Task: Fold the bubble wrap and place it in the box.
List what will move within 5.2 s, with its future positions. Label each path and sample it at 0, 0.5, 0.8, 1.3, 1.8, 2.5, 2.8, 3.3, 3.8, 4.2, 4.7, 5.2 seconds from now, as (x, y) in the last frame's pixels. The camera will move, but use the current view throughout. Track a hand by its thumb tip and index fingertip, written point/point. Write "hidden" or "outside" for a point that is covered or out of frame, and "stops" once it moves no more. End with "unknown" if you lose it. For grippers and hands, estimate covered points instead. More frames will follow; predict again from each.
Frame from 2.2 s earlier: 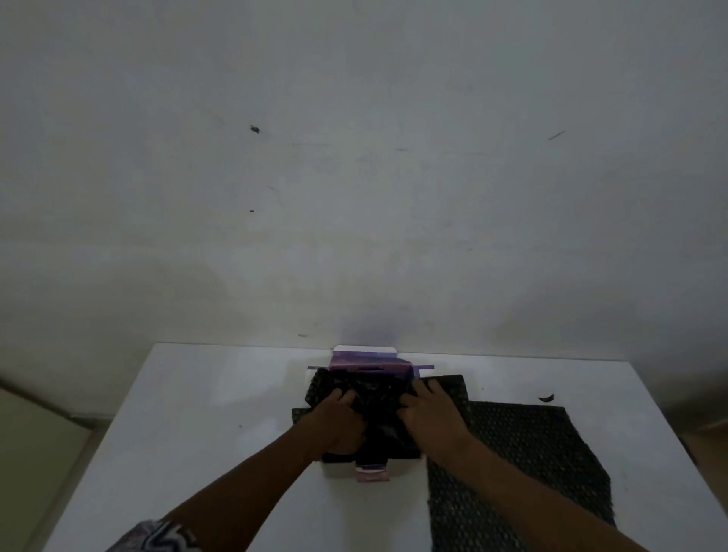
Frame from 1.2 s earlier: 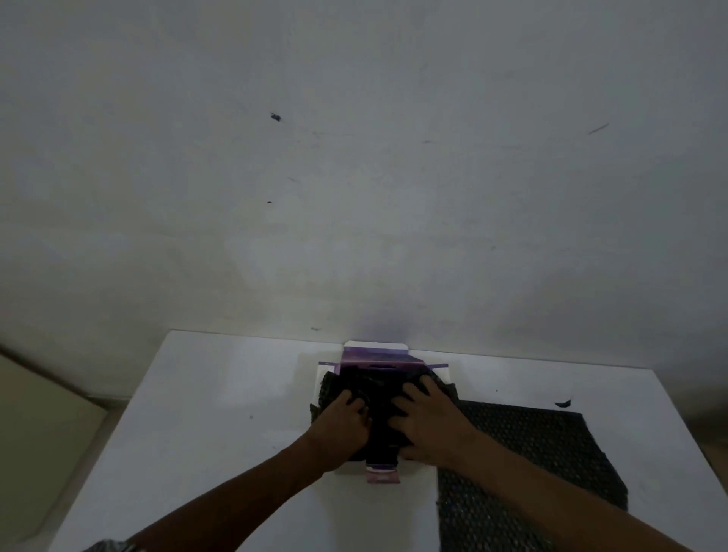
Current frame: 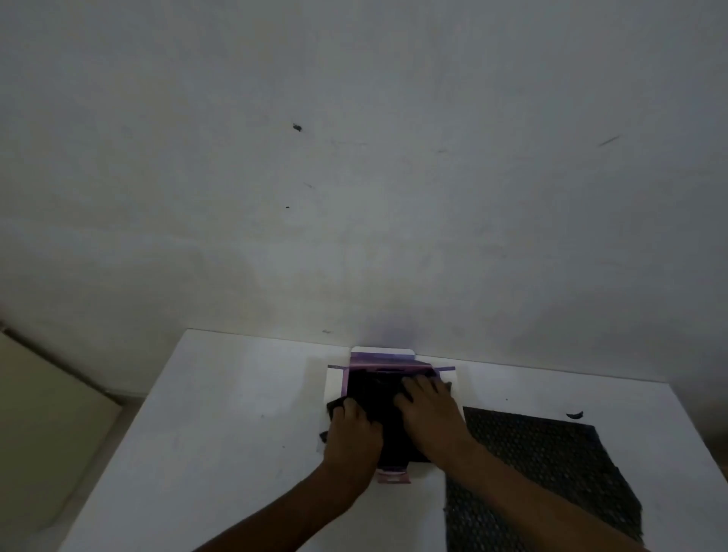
black bubble wrap sheet: (388, 414) (392, 414) (391, 414) (391, 413) (392, 419) (396, 421) (397, 421) (402, 424) (390, 422) stops
left hand: (358, 450)/(356, 433) (390, 420)/(381, 396) (376, 438)/(372, 428) (384, 437)/(376, 412) (393, 433)/(413, 387) (382, 439)/(415, 390) (386, 442)/(414, 390) (398, 423)/(415, 395) (393, 404)/(401, 395) (394, 416)/(401, 411) (393, 407)/(391, 392) (380, 424)/(387, 389)
right hand: (413, 425)/(409, 410) (415, 453)/(416, 423) (415, 422)/(413, 402) (395, 397)/(395, 399) (409, 425)/(417, 408) (417, 414)/(422, 393) (421, 424)/(420, 402) (426, 438)/(423, 403) (412, 450)/(407, 433) (398, 434)/(396, 406) (399, 425)/(391, 392) (406, 429)/(399, 400)

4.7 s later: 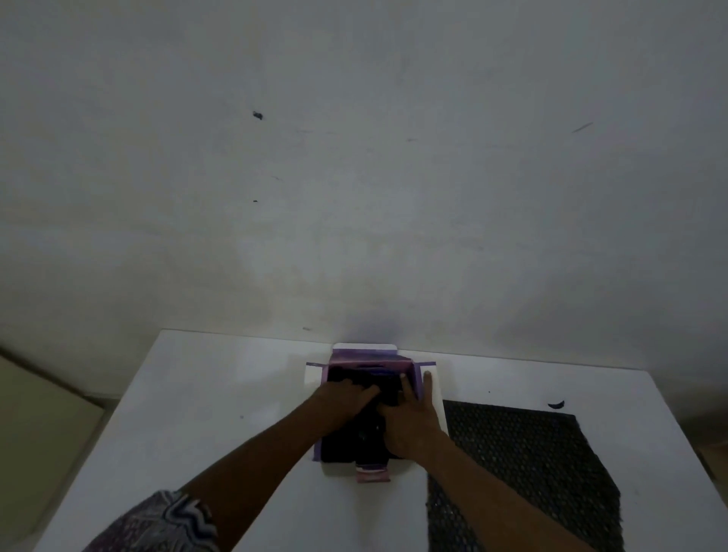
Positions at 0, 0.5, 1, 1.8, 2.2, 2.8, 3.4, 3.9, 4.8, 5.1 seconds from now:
black bubble wrap sheet: (527, 481) (527, 481) (525, 530) (517, 495) (509, 458) (523, 496) (510, 480) (546, 397) (392, 398) (385, 398)
left hand: (374, 405)/(372, 389) (360, 422)/(367, 386) (483, 509)/(485, 504) (509, 515)/(502, 509) (503, 532)/(501, 486) (508, 497)/(502, 477) (473, 506)/(498, 469) (514, 397)/(539, 385) (355, 409)/(362, 404) (360, 410)/(359, 404)
right hand: (380, 422)/(371, 389) (386, 426)/(380, 397) (518, 475)/(500, 471) outside/(585, 542) (568, 467)/(582, 438) (592, 506)/(590, 499) (550, 524)/(539, 465) (597, 455)/(600, 410) (365, 435)/(369, 422) (358, 425)/(369, 424)

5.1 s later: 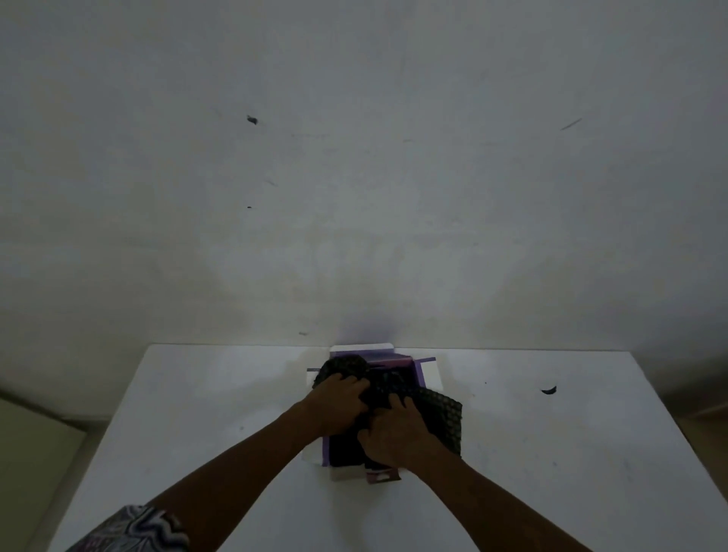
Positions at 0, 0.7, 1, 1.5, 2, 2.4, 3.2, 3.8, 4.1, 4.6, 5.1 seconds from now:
black bubble wrap sheet: (386, 397) (387, 410) (382, 413) (380, 418) (387, 416) (389, 415) (386, 415) (385, 419) (384, 416) (386, 453) (386, 453)
cardboard box with purple interior: (372, 422) (372, 422) (372, 422) (372, 422) (372, 422) (372, 422) (372, 422) (372, 422) (372, 422) (377, 423) (383, 462)
left hand: (364, 411)/(363, 405) (357, 387)/(356, 380) (365, 390)/(363, 379) (363, 421)/(356, 421) (380, 438)/(370, 396) (398, 447)/(394, 379) (389, 443)/(366, 386) (389, 448)/(372, 383) (393, 444)/(374, 386) (339, 401)/(312, 370) (354, 432)/(349, 421)
right hand: (365, 426)/(374, 424) (396, 445)/(401, 432) (400, 430)/(409, 413) (401, 427)/(400, 417) (386, 442)/(397, 414) (401, 441)/(409, 435) (417, 431)/(410, 396) (413, 437)/(404, 385) (385, 426)/(397, 369) (401, 402)/(440, 362) (410, 429)/(418, 433)

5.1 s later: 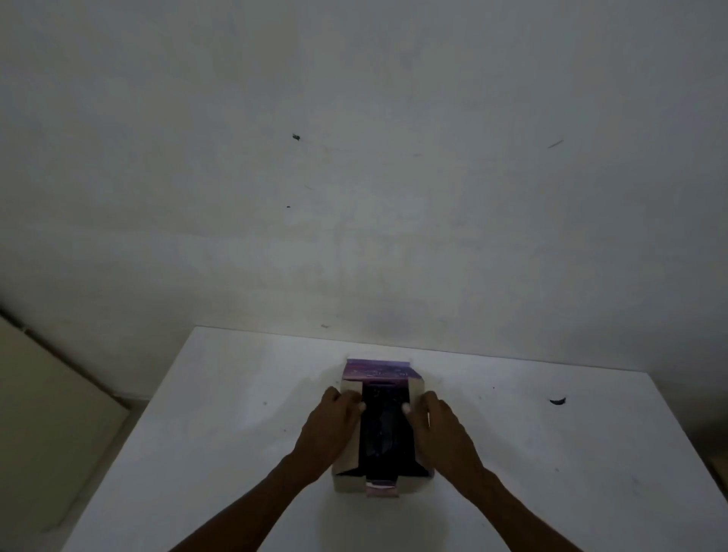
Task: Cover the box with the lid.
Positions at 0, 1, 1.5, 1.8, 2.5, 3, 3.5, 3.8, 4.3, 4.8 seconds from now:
cardboard box with purple interior: (384, 434) (385, 440) (386, 443) (381, 441) (380, 423) (378, 408) (375, 409) (377, 412) (380, 420) (393, 418)
left hand: (360, 404)/(358, 396) (334, 432)/(349, 401) (352, 471)/(359, 440) (340, 471)/(353, 443) (351, 399)/(356, 387) (356, 368)/(357, 362) (354, 375)/(354, 364) (368, 382)/(358, 370) (370, 401)/(362, 389) (377, 446)/(371, 430)
right hand: (410, 406)/(418, 412) (430, 429)/(415, 394) (434, 464)/(423, 429) (427, 471)/(419, 432) (421, 408)/(419, 382) (389, 412)/(391, 386) (388, 405)/(389, 382) (391, 380)/(386, 370) (385, 404)/(395, 380) (408, 448)/(405, 418)

